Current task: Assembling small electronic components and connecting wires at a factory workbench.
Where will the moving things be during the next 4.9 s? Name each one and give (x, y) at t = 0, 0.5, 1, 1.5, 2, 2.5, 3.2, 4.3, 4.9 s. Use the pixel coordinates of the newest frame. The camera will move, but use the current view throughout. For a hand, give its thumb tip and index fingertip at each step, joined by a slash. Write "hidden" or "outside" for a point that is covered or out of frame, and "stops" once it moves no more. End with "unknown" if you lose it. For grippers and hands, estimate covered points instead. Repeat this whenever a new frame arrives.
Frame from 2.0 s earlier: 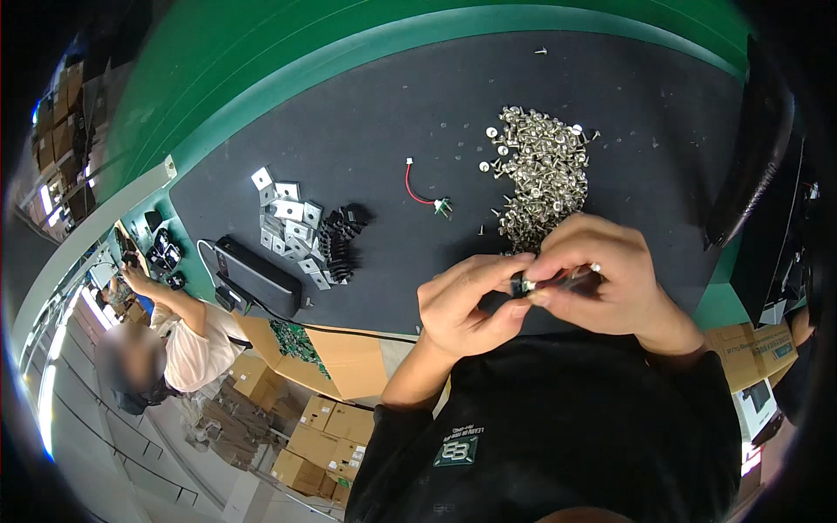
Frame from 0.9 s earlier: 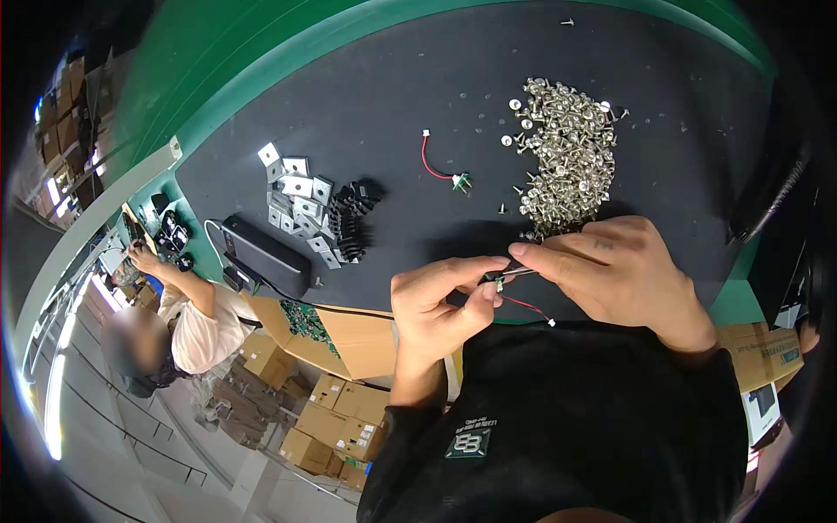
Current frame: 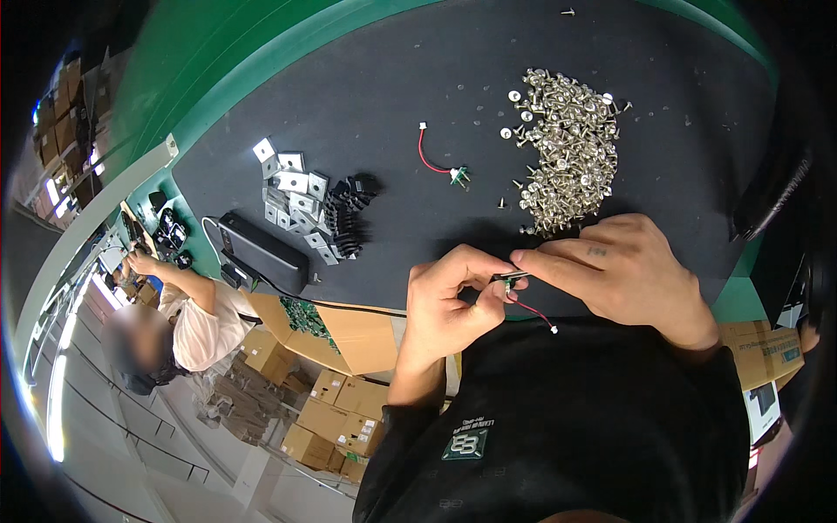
metal tweezers: (517, 275) (528, 269) (555, 279) (565, 266) (562, 273) (566, 261) (577, 257) hidden hidden
small green circuit board with red wire: (511, 290) (497, 282) (532, 295) (532, 281) (535, 278) (534, 275) (539, 264) hidden hidden
small black plastic housing: (498, 278) (482, 278) (518, 289) (527, 274) (527, 274) (525, 269) (530, 254) hidden hidden
left hand: (499, 283)/(504, 268) (485, 278)/(486, 266) (522, 293)/(516, 271) (521, 278)/(526, 249) (528, 279)/(518, 266) (524, 273)/(520, 255) (478, 340)/(451, 247) (363, 520)/(290, 504) (338, 470)/(265, 452)
right hand: (560, 276)/(531, 254) (554, 274)/(542, 253) (551, 290)/(548, 269) (551, 277)/(548, 255) (553, 278)/(553, 259) (549, 271)/(553, 257) (567, 272)/(578, 255) unknown

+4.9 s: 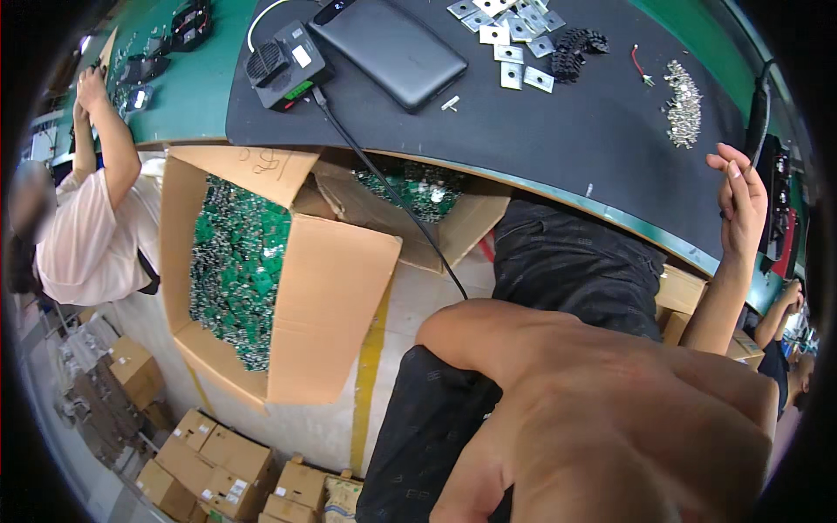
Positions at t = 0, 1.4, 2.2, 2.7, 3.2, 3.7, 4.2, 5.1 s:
metal tweezers: hidden (640, 55) (632, 83) (655, 88) (679, 103) (651, 95) (626, 95) (739, 137)
small green circuit board with red wire: (645, 77) (645, 77) (645, 77) (645, 77) (652, 90) (629, 87) (621, 100) (714, 127)
small black plastic housing: hidden (615, 70) (628, 114) (640, 104) (636, 157) (651, 166) (648, 166) (660, 147)
small black plastic housing: hidden (601, 74) (603, 132) (579, 116) stops
right hand: (733, 163)/(721, 144) (619, 85)/(612, 52) (631, 123)/(607, 95) (645, 108)/(630, 94) (664, 103)/(663, 93) (649, 104)/(649, 90) (636, 108)/(635, 86) (713, 143)/(714, 128)

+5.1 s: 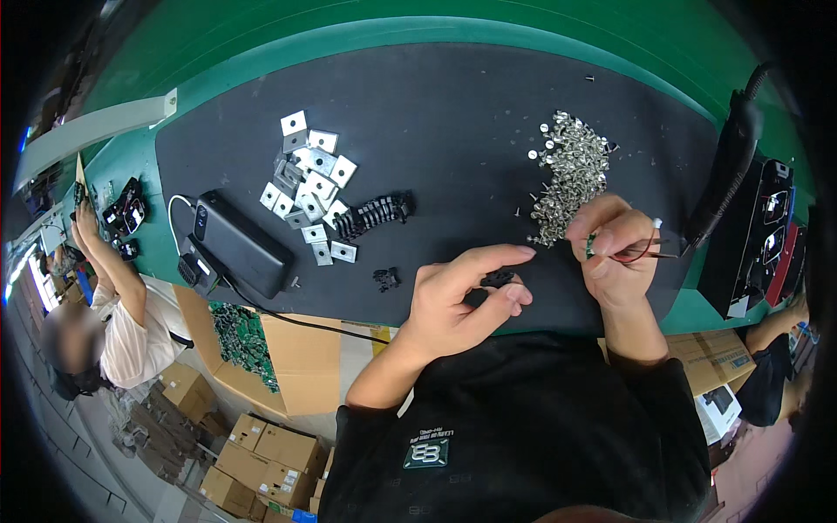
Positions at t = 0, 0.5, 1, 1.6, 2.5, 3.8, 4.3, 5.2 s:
metal tweezers: (646, 251) (627, 238) (581, 259) (579, 272) (563, 271) (522, 258) (494, 255) (490, 260)
small green circuit board with red wire: (594, 245) (572, 254) (534, 260) (530, 258) (518, 258) (450, 256) (467, 262) (470, 264)
small black plastic housing: (498, 278) (509, 253) (513, 267) (515, 264) (503, 265) (444, 246) (456, 259) (461, 261)
left hand: (511, 284)/(522, 247) (520, 273)/(522, 217) (514, 277)/(520, 231) (517, 277)/(526, 223) (510, 277)/(514, 219) (444, 264)/(456, 216) (453, 269)/(462, 241) (458, 270)/(468, 244)
right hand: (580, 273)/(597, 242) (556, 280)/(573, 248) (525, 278)/(539, 251) (525, 272)/(542, 253) (525, 260)/(535, 248) (522, 270)/(512, 232) (525, 259)/(501, 232) (523, 265)/(499, 240)

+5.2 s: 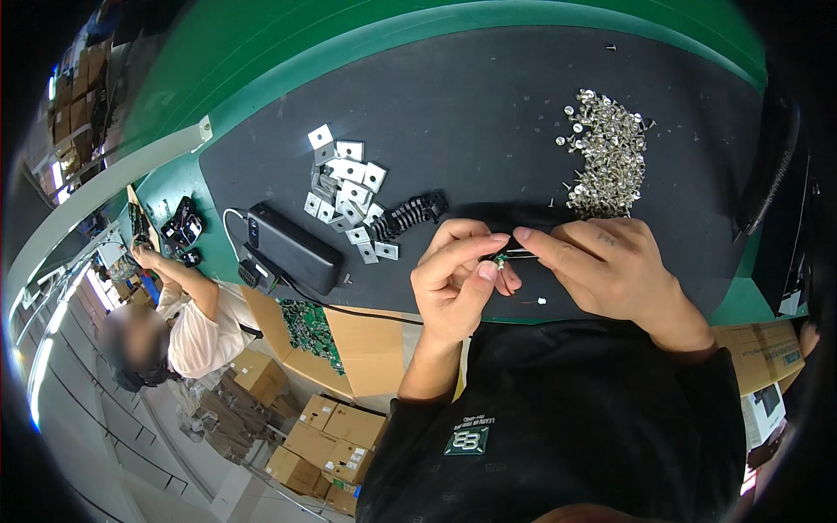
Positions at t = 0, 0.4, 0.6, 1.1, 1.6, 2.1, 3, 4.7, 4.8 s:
metal tweezers: (522, 254) (520, 252) (522, 253) (514, 258) (518, 262) (546, 268) (569, 254) hidden hidden
small green circuit board with red wire: (500, 260) (499, 260) (507, 262) (506, 267) (495, 270) (523, 278) (535, 269) hidden hidden
small black plastic housing: (492, 256) (491, 256) (499, 258) (498, 259) (486, 264) (516, 272) (529, 264) hidden hidden
left hand: (489, 265)/(498, 238) (488, 264)/(494, 243) (499, 265)/(504, 248) (495, 265)/(499, 250) (486, 269)/(484, 258) (514, 279)/(511, 266) (527, 276)/(520, 256) (587, 252)/(590, 248) (604, 252)/(606, 241)
right hand: (558, 256)/(528, 234) (558, 257)/(528, 235) (558, 259)/(527, 235) (562, 265)/(528, 240) (563, 266)/(534, 242) (543, 276)/(541, 256) (546, 277)/(554, 255) unknown

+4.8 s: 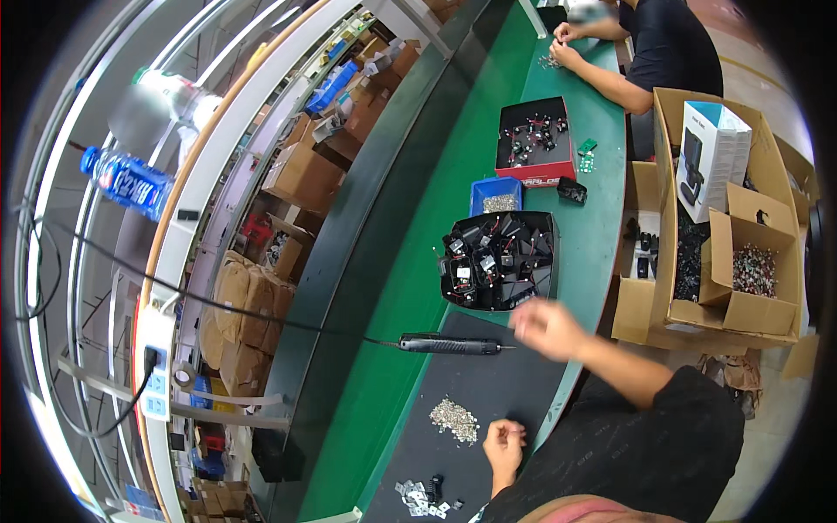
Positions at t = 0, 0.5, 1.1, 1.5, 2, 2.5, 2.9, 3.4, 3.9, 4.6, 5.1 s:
metal tweezers: hidden hidden (523, 397) (528, 395) (530, 394) (528, 392) (528, 393) (532, 392) (540, 399) stops
left hand: (517, 425)/(514, 422) (536, 416)/(539, 408) (535, 411)/(538, 407) (540, 408)/(544, 404) (537, 409)/(539, 404) (535, 407)/(538, 405) (536, 407)/(540, 402) (539, 406)/(541, 407) (545, 411)/(543, 406) stops
right hand: (523, 326)/(520, 323) (526, 404)/(522, 398) (707, 257)/(698, 281) (759, 297)/(767, 285) (747, 296)/(752, 266) (767, 266)/(774, 255) (773, 248)/(776, 239) (753, 276)/(760, 257) (753, 257)/(757, 255) (738, 270)/(740, 251) (759, 256)/(759, 245)

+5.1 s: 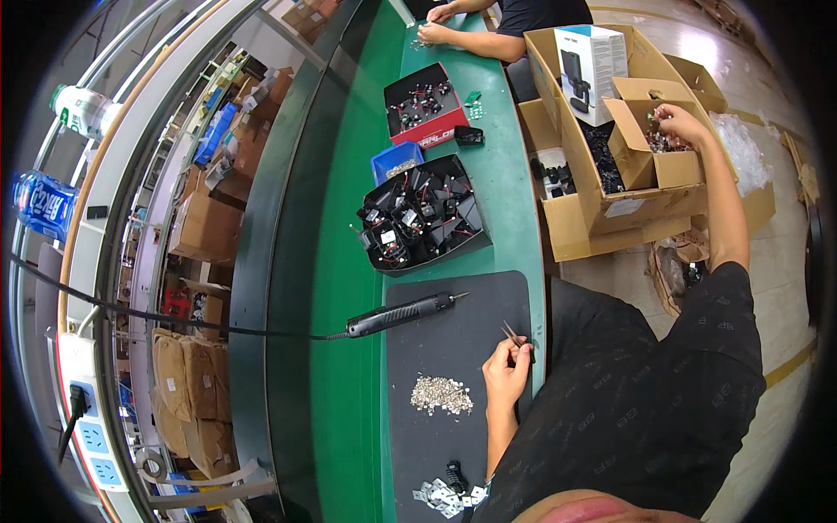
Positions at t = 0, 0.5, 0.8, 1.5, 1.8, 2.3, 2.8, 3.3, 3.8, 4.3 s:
metal tweezers: (511, 335) (500, 337) (500, 337) (537, 319) (530, 316) (519, 312) (508, 307) (480, 360) (440, 341) (429, 427)
bunch of small red-wired circuit boards: (658, 128) (675, 100) (681, 91) (430, 297) (425, 414) (434, 436) stops
left hand: (523, 347)/(520, 343) (514, 347)/(513, 346) (515, 347)/(514, 346) (538, 338)/(535, 333) (545, 330)/(542, 329) (544, 323)/(538, 301) (523, 319)/(524, 316) (513, 357)/(502, 354) (531, 378)/(528, 373) (505, 472)/(482, 478)
right hand: (662, 130)/(658, 122) (679, 99)/(671, 87) (686, 88)/(677, 74) (440, 306)/(416, 320) (424, 414)/(413, 423) (436, 432)/(411, 445) (514, 297)/(505, 284) (490, 369)/(484, 366) (441, 349)/(438, 344) (438, 417)/(429, 414)

